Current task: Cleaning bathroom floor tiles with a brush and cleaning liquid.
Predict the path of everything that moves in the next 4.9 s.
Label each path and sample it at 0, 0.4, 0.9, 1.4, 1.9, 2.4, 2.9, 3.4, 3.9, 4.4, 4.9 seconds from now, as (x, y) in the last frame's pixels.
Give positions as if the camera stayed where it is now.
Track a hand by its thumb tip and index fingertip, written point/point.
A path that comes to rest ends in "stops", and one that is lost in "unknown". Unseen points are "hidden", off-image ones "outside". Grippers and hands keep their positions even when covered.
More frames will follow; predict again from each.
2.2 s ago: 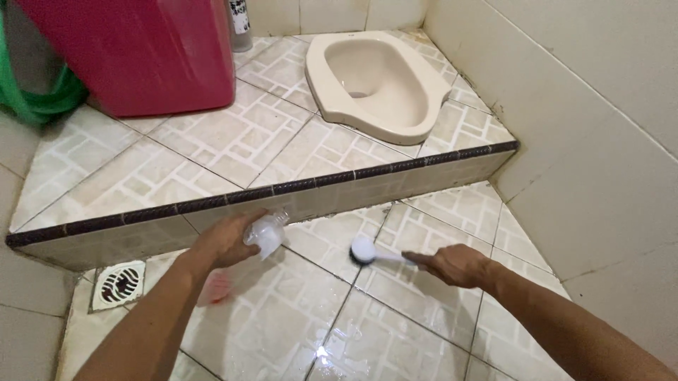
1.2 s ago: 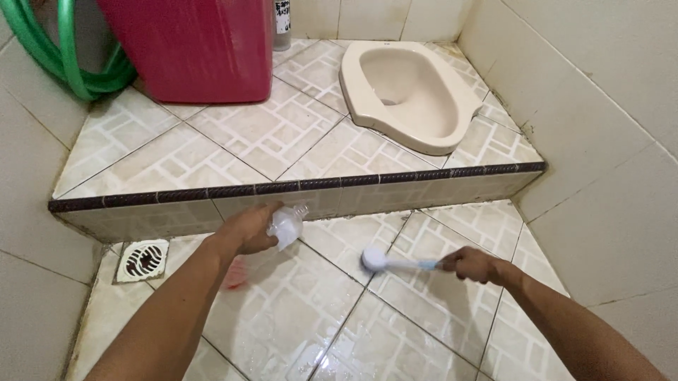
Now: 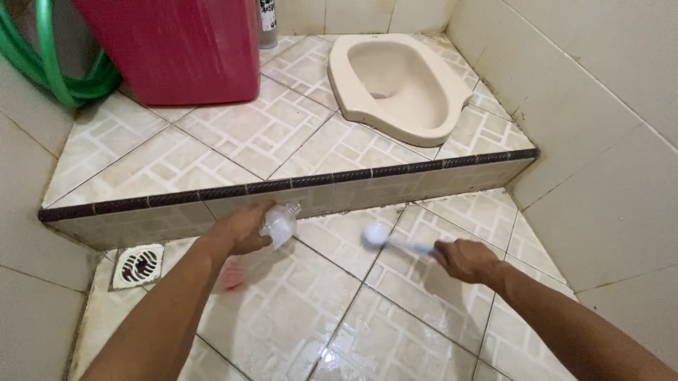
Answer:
white and blue scrub brush: (407, 244) (415, 235) (411, 239) (395, 260) (389, 275) (398, 256) (388, 268) (382, 268) (377, 262) (367, 256) (370, 231)
right hand: (431, 254)/(442, 260) (433, 248)/(448, 254) (432, 251)/(445, 263) (423, 266)/(439, 276) (417, 277)/(431, 287) (423, 263)/(437, 269) (420, 270)/(431, 278) (408, 269)/(428, 275) (401, 265)/(423, 274) (392, 258)/(413, 266) (384, 240)/(407, 251)

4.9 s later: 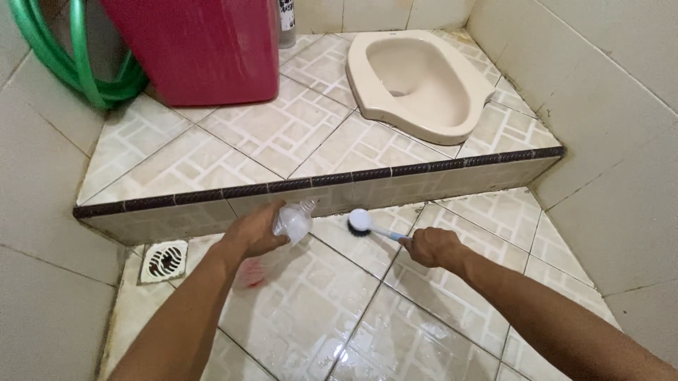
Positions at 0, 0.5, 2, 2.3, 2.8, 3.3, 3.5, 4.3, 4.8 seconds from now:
white and blue scrub brush: (386, 232) (384, 230) (389, 242) (380, 248) (374, 240) (366, 231) (362, 233) (378, 229) (366, 225)
clear plastic bottle of pink cleaner: (272, 244) (271, 243) (258, 249) (257, 243) (258, 239) (246, 246) (245, 245) (242, 238) (227, 241)
left hand: (287, 244)/(284, 206) (283, 239)/(279, 203) (265, 252)/(263, 227) (266, 246)/(264, 210) (263, 247)/(263, 207) (254, 250)/(253, 211) (254, 248)/(252, 212) (249, 243)/(246, 206) (234, 245)/(232, 205)
right hand: (400, 240)/(424, 252) (399, 239)/(420, 243) (409, 253)/(430, 262) (404, 259)/(425, 262) (394, 247)/(419, 247) (382, 239)/(404, 240) (377, 240)/(402, 244) (393, 237)/(413, 244) (381, 234)/(410, 246)

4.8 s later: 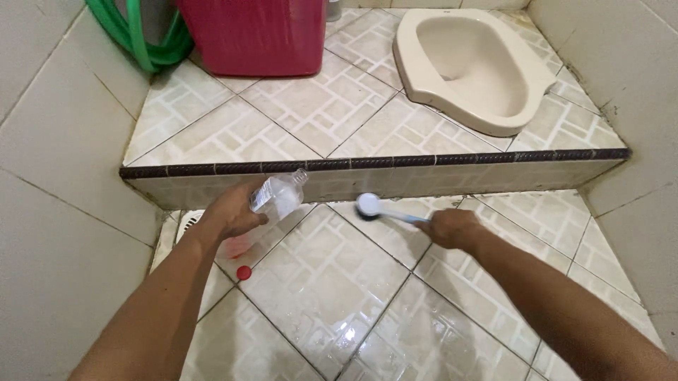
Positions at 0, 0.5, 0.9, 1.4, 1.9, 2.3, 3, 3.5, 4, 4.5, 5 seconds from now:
white and blue scrub brush: (397, 214) (359, 214) (426, 217) (346, 216) (378, 224) (343, 236) (342, 243) (351, 247) (387, 214) (355, 204) (253, 221)
clear plastic bottle of pink cleaner: (260, 216) (254, 216) (259, 223) (244, 223) (253, 224) (254, 229) (256, 231) (255, 231) (245, 225) (201, 234) (164, 272)
left hand: (266, 220)/(266, 180) (259, 220)/(266, 183) (263, 225)/(266, 202) (246, 226)/(242, 213) (256, 227)/(246, 221) (255, 233)/(251, 217) (256, 238)/(251, 222) (255, 236)/(269, 198) (246, 230)/(248, 202) (207, 240)/(205, 197) (176, 279)/(157, 232)
right hand: (413, 224)/(441, 239) (372, 222)/(396, 228) (445, 228)/(474, 236) (356, 222)/(383, 223) (394, 235)/(418, 242) (367, 238)/(392, 234) (363, 245)/(389, 247) (373, 252)/(399, 254) (407, 226)/(425, 221) (383, 208)/(392, 211) (273, 224)/(279, 221)

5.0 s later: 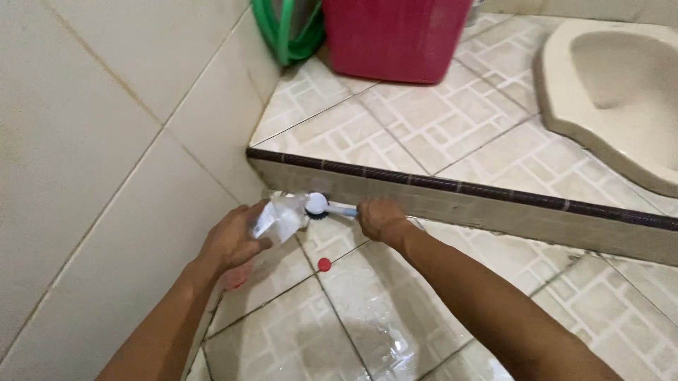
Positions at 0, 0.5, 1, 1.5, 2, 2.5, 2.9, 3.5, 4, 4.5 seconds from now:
white and blue scrub brush: (341, 210) (418, 223) (371, 232) (344, 228) (355, 236) (355, 236) (354, 233) (327, 238) (325, 231) (312, 229)
clear plastic bottle of pink cleaner: (263, 237) (273, 237) (260, 237) (242, 248) (234, 254) (247, 247) (248, 242) (244, 241) (239, 248) (218, 269)
red bottle cap: (323, 265) (323, 265) (323, 265) (323, 265) (343, 210) (368, 143) stops
left hand: (271, 246)/(264, 201) (279, 242)/(280, 199) (262, 246)/(244, 217) (244, 262)/(226, 232) (239, 267)/(218, 242) (250, 261)/(234, 234) (250, 256)/(234, 228) (249, 257)/(230, 226) (239, 264)/(223, 230) (217, 286)/(206, 249)
right hand: (360, 218)/(365, 216) (450, 235)/(449, 225) (399, 242)/(398, 235) (360, 244)/(363, 233) (317, 262)/(315, 255) (369, 152)/(372, 137) (371, 243)/(377, 231) (353, 241)/(347, 235) (349, 236)/(348, 231) (336, 238)/(341, 233)

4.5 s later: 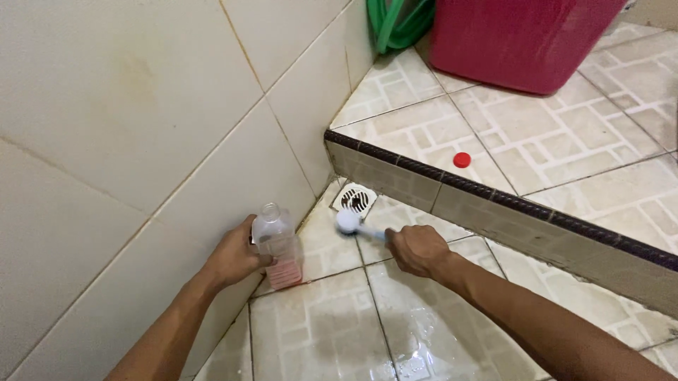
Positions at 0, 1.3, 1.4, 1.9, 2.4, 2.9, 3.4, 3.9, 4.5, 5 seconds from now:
white and blue scrub brush: (371, 232) (326, 257) (342, 225) (353, 214) (354, 223) (341, 241) (330, 252) (323, 258) (318, 269) (317, 266)
clear plastic bottle of pink cleaner: (278, 248) (255, 265) (252, 268) (249, 280) (242, 295) (233, 302) (236, 312) (231, 310) (232, 310) (234, 305)
left hand: (274, 263)/(271, 226) (248, 284)/(243, 239) (245, 289)/(241, 247) (241, 302)/(241, 265) (233, 317)/(236, 277) (225, 323)/(225, 286) (229, 333)/(228, 297) (223, 333)/(225, 294) (223, 331)/(224, 297) (225, 325)/(230, 292)
right hand: (393, 247)/(400, 244) (354, 262)/(352, 255) (364, 238)/(367, 233) (364, 231)/(373, 229) (373, 238)/(375, 228) (361, 255)/(368, 250) (351, 267)/(357, 264) (347, 266)/(356, 265) (344, 281)/(345, 273) (343, 276)/(346, 267)

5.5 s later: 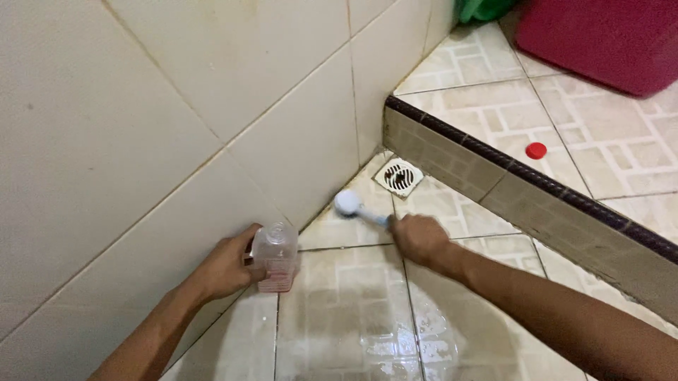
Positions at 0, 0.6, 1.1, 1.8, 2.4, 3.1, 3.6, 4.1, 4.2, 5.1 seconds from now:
white and blue scrub brush: (372, 216) (395, 197) (391, 205) (388, 204) (380, 218) (377, 225) (389, 219) (391, 229) (373, 254) (393, 232)
clear plastic bottle of pink cleaner: (276, 257) (289, 260) (280, 284) (270, 288) (281, 267) (287, 245) (287, 244) (286, 246) (286, 245) (291, 240)
left hand: (268, 276)/(274, 239) (292, 265)/(283, 226) (301, 264)/(281, 224) (301, 269)/(287, 231) (292, 255)/(277, 223) (282, 255)/(271, 219) (284, 256)/(272, 217) (283, 257)/(272, 219) (285, 256)/(272, 218) (291, 247)/(280, 211)
right hand: (393, 232)/(400, 229) (414, 217)/(422, 214) (408, 221)/(417, 221) (404, 223)/(414, 223) (396, 235)/(405, 235) (395, 233)/(414, 251) (410, 235)/(420, 232) (417, 235)/(433, 249) (401, 258)/(415, 271) (421, 249)/(422, 241)

